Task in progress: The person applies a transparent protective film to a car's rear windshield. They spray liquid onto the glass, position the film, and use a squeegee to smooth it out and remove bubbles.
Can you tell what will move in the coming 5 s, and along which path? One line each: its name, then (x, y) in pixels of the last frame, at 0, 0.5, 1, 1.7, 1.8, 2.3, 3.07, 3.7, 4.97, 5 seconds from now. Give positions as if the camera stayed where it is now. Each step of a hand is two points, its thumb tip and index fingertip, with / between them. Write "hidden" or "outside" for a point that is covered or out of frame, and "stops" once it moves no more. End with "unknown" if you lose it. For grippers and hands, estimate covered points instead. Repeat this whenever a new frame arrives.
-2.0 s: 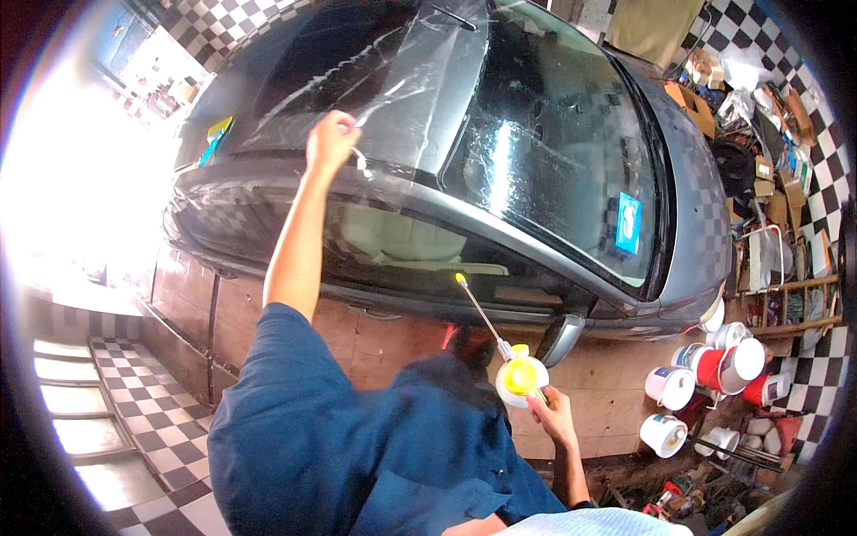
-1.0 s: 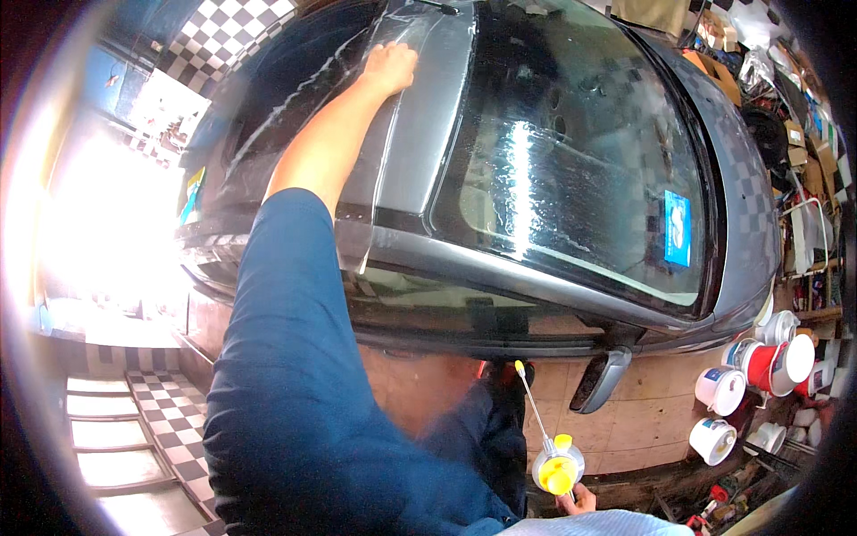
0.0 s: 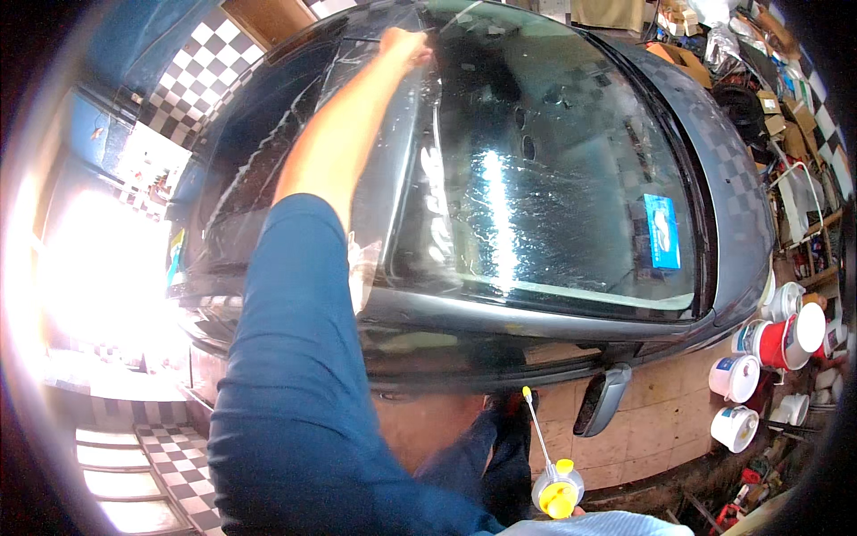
clear pump sprayer with yellow top: (558, 493) (562, 494) (578, 508) (544, 506) (543, 514) (601, 507) (661, 483) (650, 472) (668, 460) (668, 461)
transparent protective film sheet: (321, 145) (323, 162) (332, 155) (332, 155) (332, 155) (332, 155) (332, 155) (322, 160) (336, 157) (341, 154)
left hand: (423, 38)/(423, 44) (471, 180)/(461, 158) (359, 326)/(369, 329) (323, 296)/(335, 304) (324, 297)/(333, 305) (323, 294)/(327, 296) (305, 302)/(319, 295) (452, 278)/(455, 279) (442, 296)/(445, 288) (440, 294)/(443, 285)
right hand: (558, 518)/(558, 513) (564, 513)/(564, 516) (610, 531)/(603, 534) outside/(608, 535) outside (636, 534)/outside (675, 497)/(672, 502) (675, 479)/(675, 482) (691, 478)/(684, 484) (691, 477)/(684, 483)

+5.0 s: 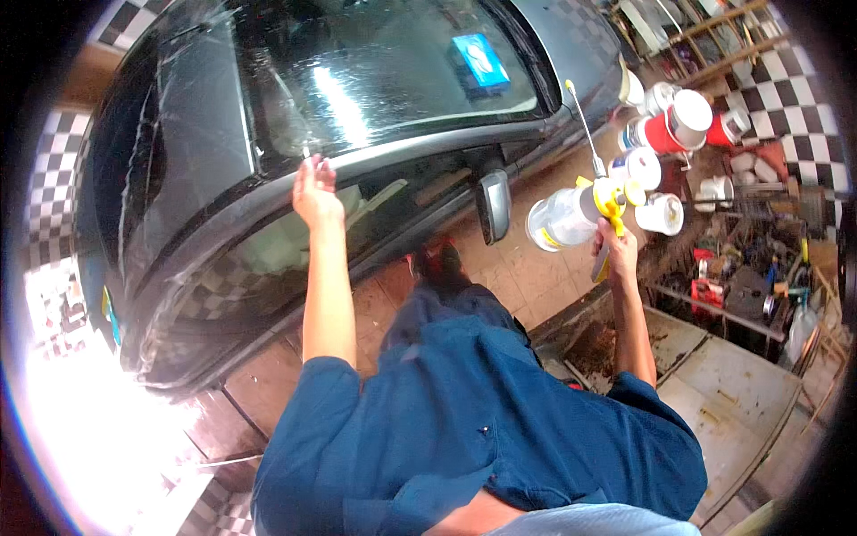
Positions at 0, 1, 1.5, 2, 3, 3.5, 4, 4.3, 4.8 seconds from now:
clear pump sprayer with yellow top: (573, 214) (575, 240) (572, 245) (564, 254) (560, 240) (576, 81) (569, 65) (559, 61) (545, 56)
left hand: (307, 163)/(308, 158) (324, 147)/(312, 142) (315, 150)/(319, 154) (319, 153)/(306, 144) (383, 271)/(384, 268) (374, 314)/(373, 310) (380, 322)/(378, 320) (384, 314)/(382, 311) (382, 310)/(381, 306)
right hand: (604, 220)/(603, 230) (601, 241)/(600, 251) (599, 243)/(598, 256) (583, 262)/(582, 269) (568, 245)/(570, 250) (592, 84)/(594, 90) (586, 60)/(590, 65) (564, 49)/(570, 52) (526, 59)/(538, 53)

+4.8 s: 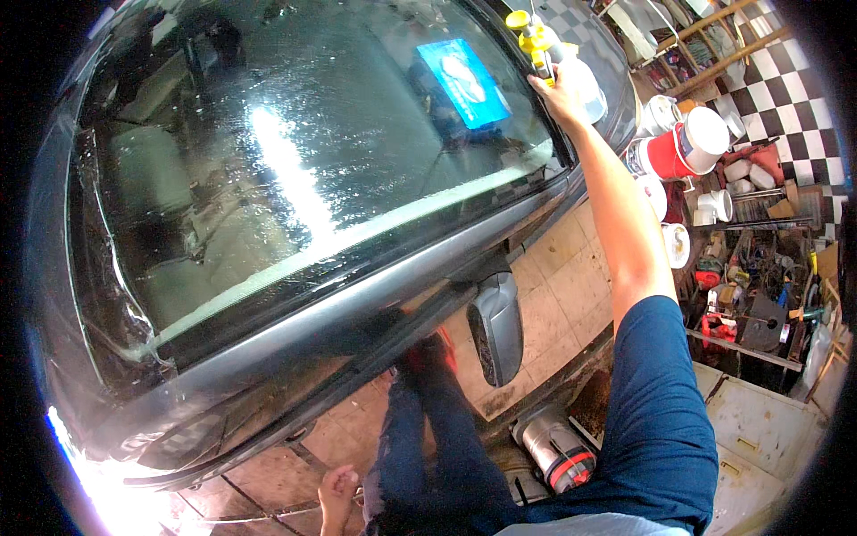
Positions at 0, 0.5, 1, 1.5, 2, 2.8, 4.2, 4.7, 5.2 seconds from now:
transparent protective film sheet: (54, 281) (54, 281) (54, 281) (57, 322) (60, 349) (60, 347) (59, 345) (64, 333) (74, 323)
left hand: (354, 477)/(351, 469) (328, 473)/(320, 461) (163, 422)/(173, 407) (159, 426)/(162, 419) (158, 390)/(167, 377) (164, 396)/(173, 391) (169, 395)/(169, 397) (172, 389)/(172, 391) unknown
right hand: (529, 78)/(545, 68) (539, 86)/(559, 70) (150, 122)/(162, 104) (99, 106)/(109, 109) (99, 162)/(107, 175) (110, 158)/(113, 175) (104, 193)/(105, 201) (144, 178)/(143, 181) (137, 180)/(138, 183)

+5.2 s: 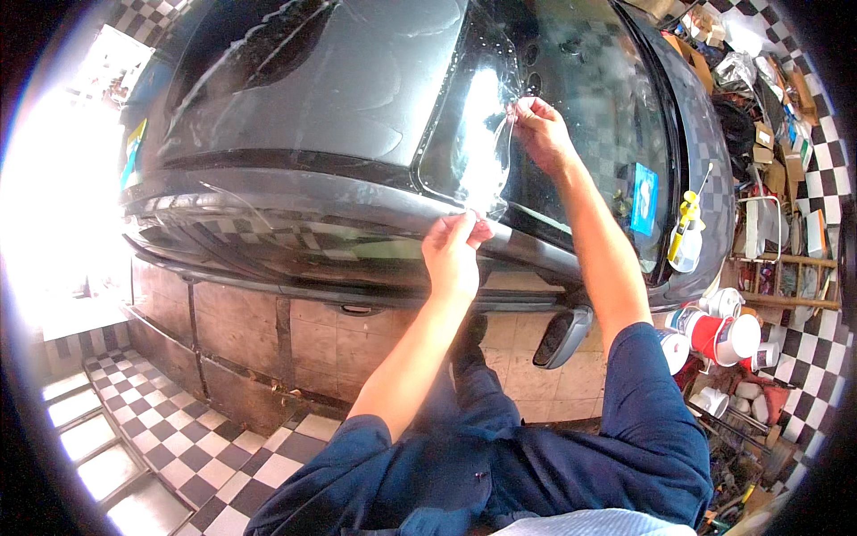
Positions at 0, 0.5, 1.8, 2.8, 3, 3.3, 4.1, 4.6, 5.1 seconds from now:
right hand: (518, 103)/(517, 105) (503, 107)/(500, 97) (519, 115)/(513, 112) (510, 128)/(506, 116) (512, 132)/(507, 121) (520, 135)/(511, 125) (514, 145)/(508, 134) (517, 148)/(509, 139) (505, 152)/(502, 139)

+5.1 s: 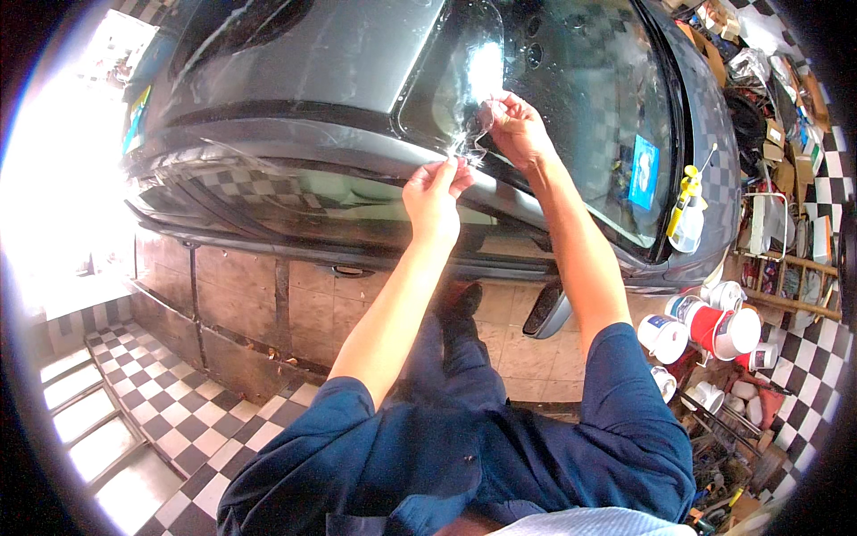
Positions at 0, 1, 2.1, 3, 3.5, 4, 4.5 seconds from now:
left hand: (450, 159)/(450, 162) (453, 157)/(452, 160) (458, 156)/(457, 160) (449, 144)/(452, 139) (460, 135)/(457, 139) stops
right hand: (492, 106)/(490, 93) (495, 109)/(494, 105) (499, 111)/(495, 120) (486, 106)/(477, 104) (495, 111)/(497, 115) (506, 112)/(508, 113) (490, 121)/(488, 114)

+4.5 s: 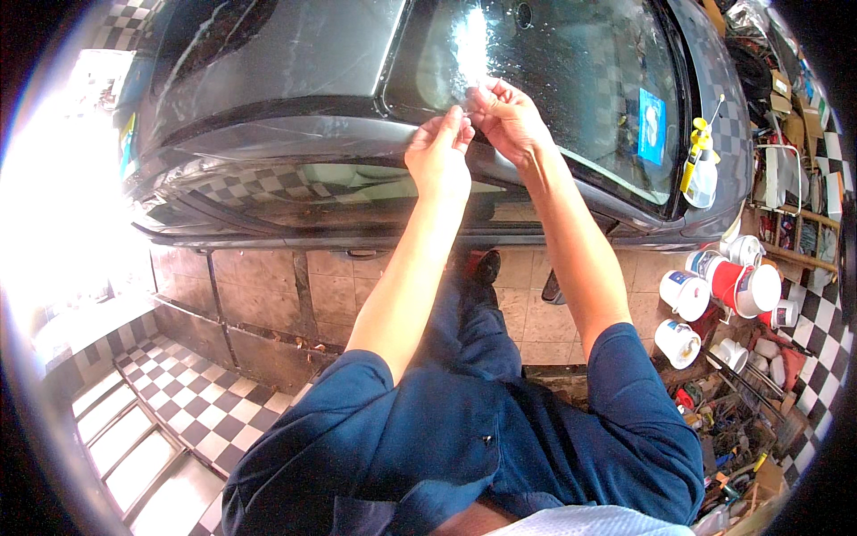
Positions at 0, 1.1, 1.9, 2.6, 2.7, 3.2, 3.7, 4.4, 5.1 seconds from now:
transparent protective film sheet: (312, 48) (311, 47) (304, 54) (304, 56) (305, 56) (303, 59) (304, 61) (277, 24) (291, 31)
left hand: (453, 112)/(447, 116) (455, 109)/(450, 115) (458, 111)/(450, 115) (458, 109)/(448, 113) (458, 108)/(449, 114) (456, 109)/(452, 111) (455, 110)/(451, 111) (479, 130)/(473, 139) (488, 152)/(488, 159)
right hand: (479, 89)/(476, 81) (487, 102)/(485, 92) (501, 113)/(500, 117) (498, 113)/(490, 101) (500, 112)/(490, 101) (481, 125)/(479, 114) (494, 137)/(493, 136) (491, 26)/(478, 40) outside

